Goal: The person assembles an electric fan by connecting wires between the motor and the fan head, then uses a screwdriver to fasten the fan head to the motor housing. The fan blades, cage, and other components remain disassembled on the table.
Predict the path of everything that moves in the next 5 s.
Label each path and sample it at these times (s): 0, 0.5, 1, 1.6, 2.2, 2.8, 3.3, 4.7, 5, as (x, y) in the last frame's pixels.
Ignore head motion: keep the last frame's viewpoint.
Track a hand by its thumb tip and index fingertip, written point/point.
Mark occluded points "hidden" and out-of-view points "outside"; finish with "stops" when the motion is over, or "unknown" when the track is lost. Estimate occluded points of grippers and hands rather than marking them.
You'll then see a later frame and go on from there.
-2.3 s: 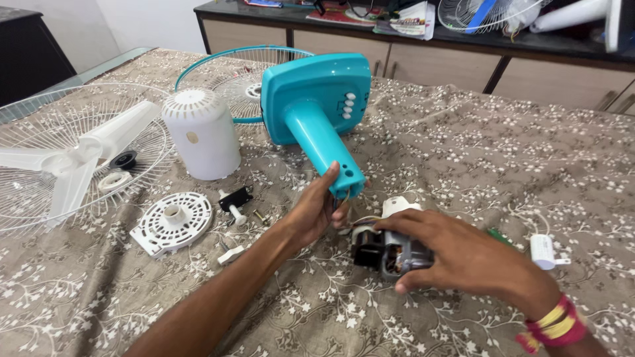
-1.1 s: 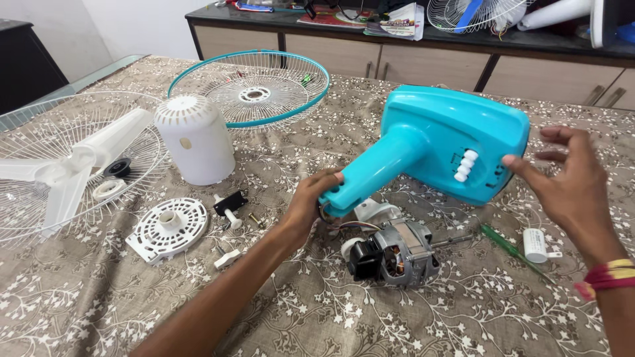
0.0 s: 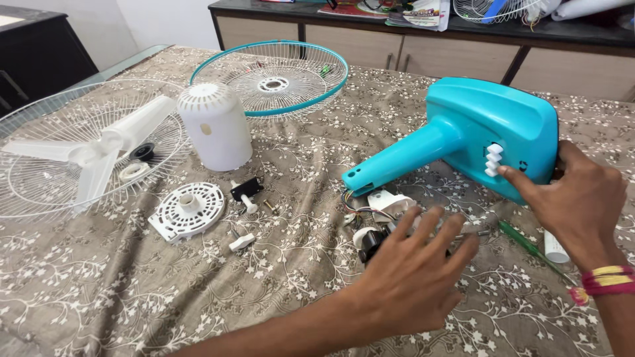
teal fan base with neck: (474, 141) (477, 140) (491, 138) (483, 143) (486, 145) stops
metal fan motor with white bracket: (377, 241) (405, 250) (314, 175) (304, 168) stops
small white plastic knob: (242, 242) (242, 242) (242, 242) (242, 242) (240, 240) (238, 238) (235, 184) (131, 147) (130, 150)
black bracket with white knob: (246, 191) (246, 191) (246, 191) (246, 191) (246, 191) (246, 191) (246, 191) (137, 159) (144, 161)
left hand: (456, 300)/(471, 235) (385, 273)/(411, 246) (296, 170)/(342, 168) (281, 168)/(293, 155) (282, 219)/(276, 204) (239, 243)/(246, 237) (231, 189)/(245, 177) (138, 155)/(143, 147) (137, 155)/(141, 143)
right hand: (503, 173)/(547, 170) (502, 178)/(545, 174) (502, 178)/(548, 186) (487, 190)/(533, 178) (511, 177)/(544, 158) (533, 166)/(546, 160) (529, 181)/(538, 187) (527, 188)/(532, 187) (530, 192)/(530, 184)

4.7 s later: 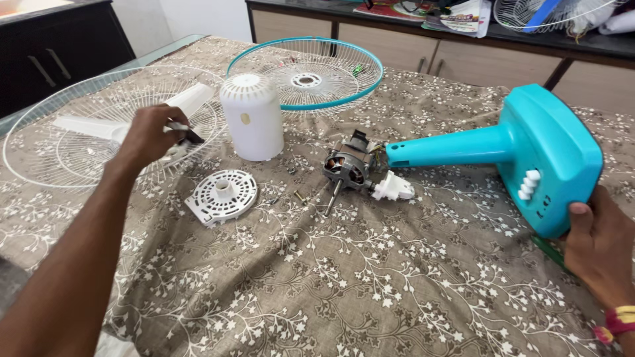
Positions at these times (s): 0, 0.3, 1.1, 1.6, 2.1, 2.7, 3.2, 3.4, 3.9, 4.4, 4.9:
teal fan base with neck: (531, 156) (535, 153) (529, 153) (518, 140) (487, 131) (472, 178) (492, 192) (500, 196) (521, 202) stops
green screwdriver: (552, 253) (552, 253) (552, 253) (552, 253) (552, 253) (552, 253) (579, 289) outside outside outside outside
small white plastic knob: (178, 126) (175, 128) hidden hidden (255, 164) stops
black bracket with white knob: (190, 138) (194, 139) (242, 162) stops
left hand: (181, 135)/(186, 127) (179, 135)/(184, 123) (213, 136)/(205, 143) (230, 89)/(225, 93) (434, 208)/(426, 179) (463, 207)/(437, 143) (473, 216)/(455, 154) (482, 222)/(466, 153) (496, 211)/(488, 148) (489, 209)/(484, 155) (489, 211)/(496, 152)
right hand: (574, 202)/(577, 201) (578, 206)/(575, 199) (518, 188)/(538, 172) (497, 193)/(533, 170) (486, 188)/(520, 174) (492, 246)/(504, 230) (534, 287)/(527, 267) (601, 253)/(610, 249) (620, 256)/(616, 236) (573, 239)/(589, 220) (573, 237)/(588, 220)

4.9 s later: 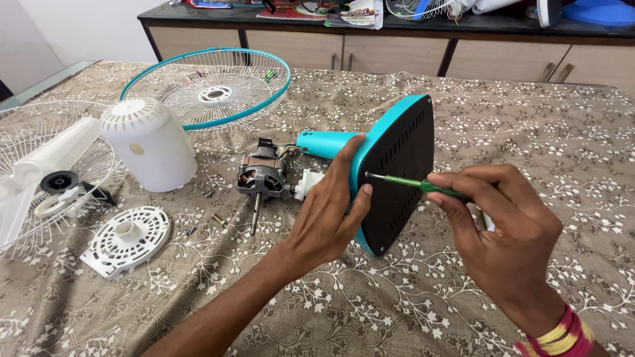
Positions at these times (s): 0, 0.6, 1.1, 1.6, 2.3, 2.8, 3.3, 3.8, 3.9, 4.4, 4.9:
green screwdriver: (425, 185) (421, 186) (424, 188) (411, 184) (421, 187) (416, 188) (411, 185) (408, 186) (416, 188) (409, 189) (419, 190)
left hand: (367, 186)/(359, 130) (372, 183)/(369, 130) (368, 189)/(368, 138) (371, 188)/(370, 138) (372, 190)/(371, 139) (372, 190)/(370, 138) (377, 187)/(372, 137) (373, 184)/(377, 169) (371, 183)/(376, 171) (367, 183)/(374, 168) (364, 185)/(363, 177)
right hand: (432, 193)/(437, 175) (423, 194)/(420, 179) (428, 204)/(407, 195) (421, 187)/(423, 177) (419, 195)/(429, 173) (419, 196)/(424, 184) (425, 189)/(430, 181) (416, 200)/(412, 183) (420, 201)/(410, 193) (419, 197)/(425, 184) (422, 195)/(429, 179)

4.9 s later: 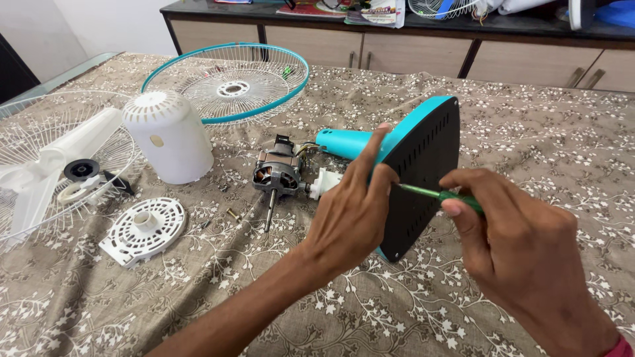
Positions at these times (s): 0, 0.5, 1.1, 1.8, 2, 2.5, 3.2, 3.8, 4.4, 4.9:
green screwdriver: (443, 195) (442, 195) (448, 193) (448, 196) (441, 197) (444, 195) (447, 194) (439, 190) (449, 192) (476, 181)
left hand: (384, 188)/(384, 179) (391, 182)/(382, 179) (386, 187)/(390, 173) (390, 185)/(387, 177) (391, 183)/(386, 178) (390, 183)/(384, 176) (386, 184)/(385, 176) (390, 185)/(380, 177) (389, 181)/(384, 176) (383, 203)/(385, 163)

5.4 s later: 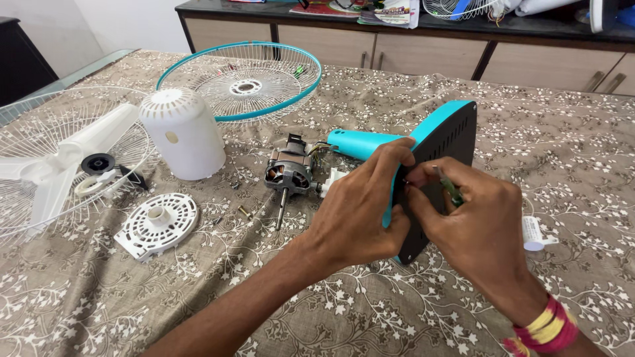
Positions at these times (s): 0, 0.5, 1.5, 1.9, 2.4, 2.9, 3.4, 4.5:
teal fan base with neck: (434, 152) (434, 149) (426, 177) (423, 176) (422, 174) (420, 174) (437, 177) (430, 179)
green screwdriver: (450, 188) (456, 200) (456, 254) (448, 270) (446, 279) (443, 277) (427, 275) (436, 272)
left hand: (390, 212)/(401, 161) (393, 211)/(402, 159) (408, 243)/(379, 177) (408, 260)/(383, 190) (406, 260)/(381, 187) (409, 244)/(389, 214) (411, 237)/(392, 225) (405, 234)/(395, 225)
right hand: (406, 189)/(414, 171) (422, 193)/(423, 180) (446, 267)/(444, 261) (451, 278)/(443, 268) (448, 286)/(432, 261) (440, 285)/(436, 276) (445, 291)/(421, 261) (430, 281)/(434, 257)

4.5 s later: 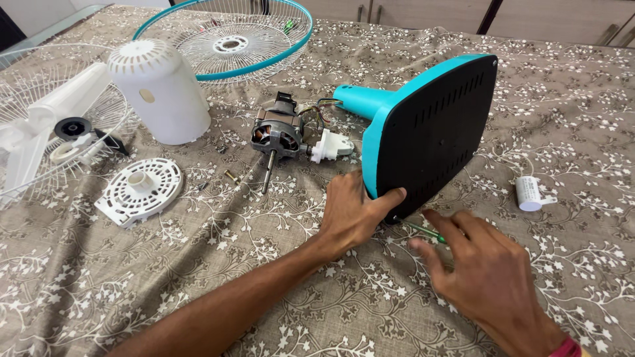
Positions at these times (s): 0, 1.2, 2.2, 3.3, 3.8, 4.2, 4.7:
green screwdriver: (430, 233) (433, 236) (418, 226) (427, 230) (427, 232) (427, 232) (424, 244)
right hand: (423, 242)/(429, 218) (421, 241)/(432, 224) (433, 233)/(431, 226) (405, 228)/(404, 214) (404, 225)/(405, 213) (401, 227)/(408, 213) (397, 245)/(396, 236)

